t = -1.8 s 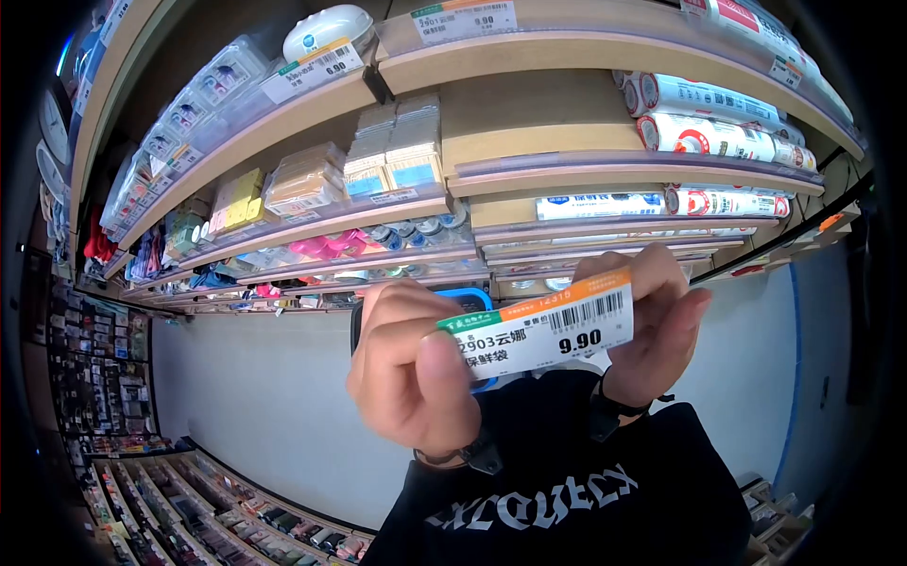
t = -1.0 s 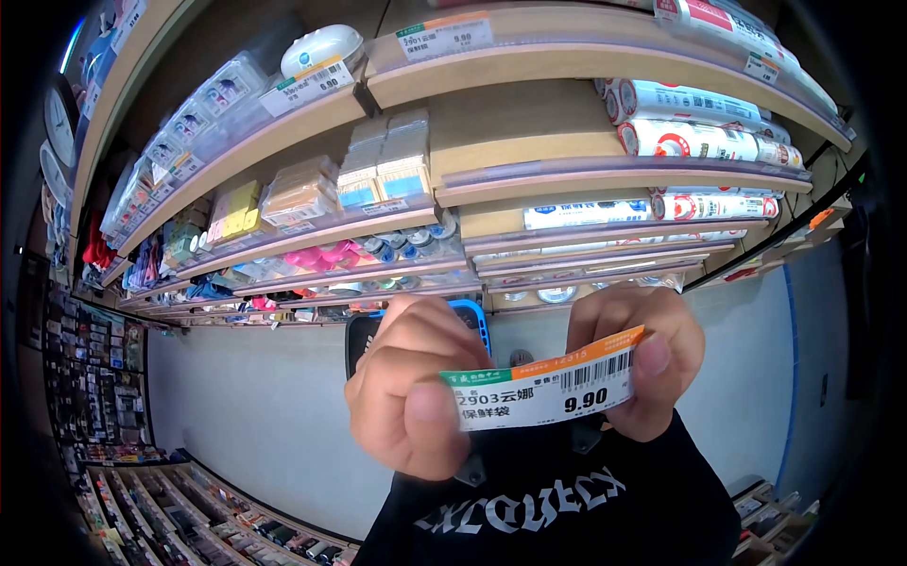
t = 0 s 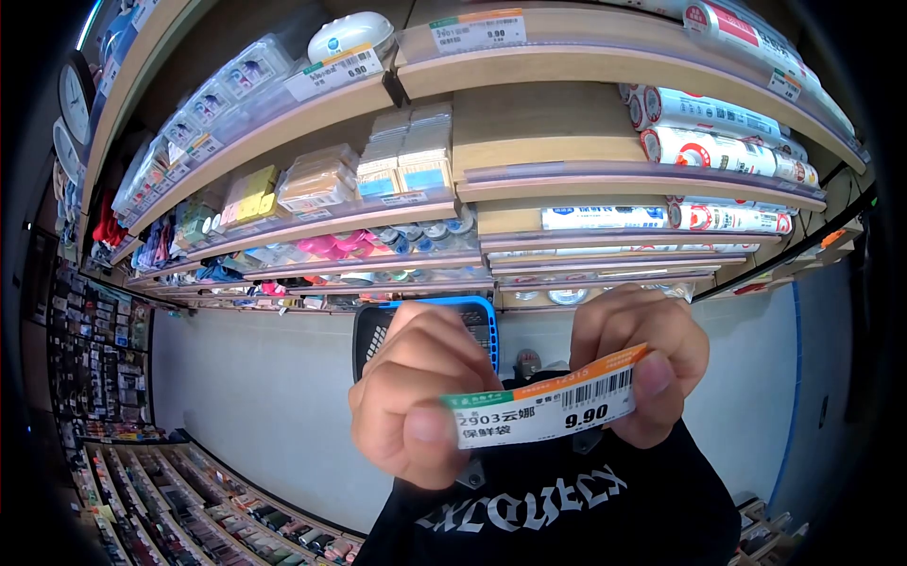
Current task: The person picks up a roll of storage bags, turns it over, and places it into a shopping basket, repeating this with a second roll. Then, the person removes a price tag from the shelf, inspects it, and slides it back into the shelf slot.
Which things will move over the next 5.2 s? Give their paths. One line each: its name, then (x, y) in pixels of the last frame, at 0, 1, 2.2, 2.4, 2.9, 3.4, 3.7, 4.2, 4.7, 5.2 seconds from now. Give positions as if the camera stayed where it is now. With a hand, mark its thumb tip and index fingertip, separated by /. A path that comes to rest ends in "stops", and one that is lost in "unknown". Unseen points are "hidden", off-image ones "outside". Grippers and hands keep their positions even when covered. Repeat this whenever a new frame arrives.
white price tag with green and orange stripe: (544, 406) (536, 372) (499, 274) (499, 264) (495, 229) (486, 231) (479, 239) (480, 239) (484, 225) (556, 210)
left hand: (430, 430)/(465, 393) (431, 387)/(462, 364) (420, 295)/(427, 270) (425, 271)/(423, 253) (421, 243)/(421, 215) (423, 235)/(420, 223) (406, 241)/(409, 229) (413, 240)/(412, 230) (424, 231)/(424, 228) (515, 200)/(512, 191)
right hand: (643, 362)/(623, 379) (632, 330)/(617, 348) (579, 234)/(561, 222) (575, 227)/(557, 214) (563, 205)/(545, 198) (552, 202)/(535, 185) (544, 209)/(531, 189) (548, 207)/(535, 196) (534, 205)/(535, 189) (582, 212)/(581, 198)

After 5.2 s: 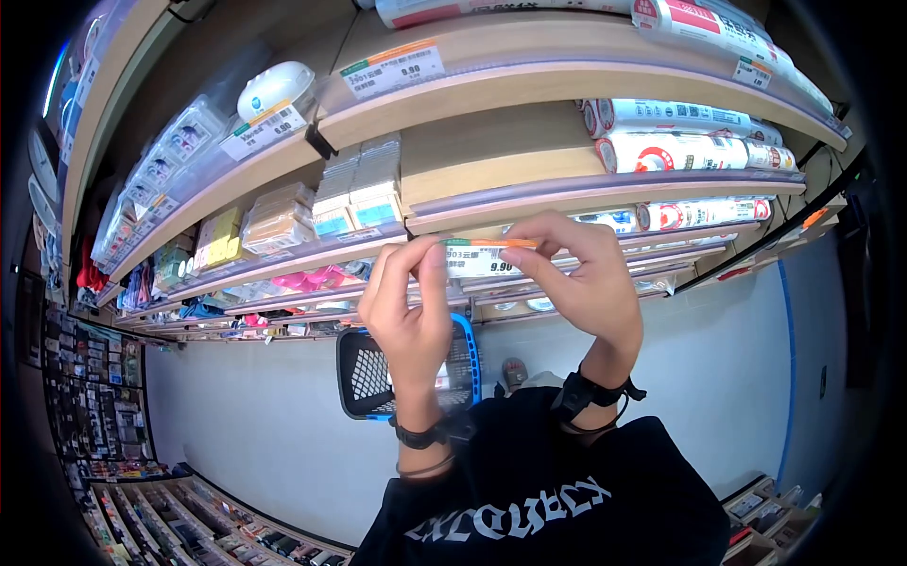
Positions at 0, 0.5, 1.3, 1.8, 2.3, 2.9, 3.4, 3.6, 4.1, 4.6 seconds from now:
white price tag with green and orange stripe: (485, 258) (576, 171) (532, 164) (532, 168) (538, 171) (529, 175) (533, 180) (535, 180) (529, 178) hidden
left hand: (441, 252)/(437, 243) (529, 212)/(527, 191) (534, 204)/(529, 179) (532, 205)/(525, 181) (532, 207)/(530, 183) (533, 204)/(532, 178) (522, 186)/(516, 175) (520, 182)/(515, 178) (517, 191)/(519, 171) (501, 198)/(499, 185)
right hand: (513, 257)/(513, 240) (601, 184)/(601, 176) (554, 167)/(554, 159) (554, 168)/(554, 160) (561, 167)/(559, 160) (562, 172)/(558, 165) (569, 179)/(561, 174) (572, 180)/(564, 176) (558, 190)/(554, 163) (543, 204)/(547, 165)

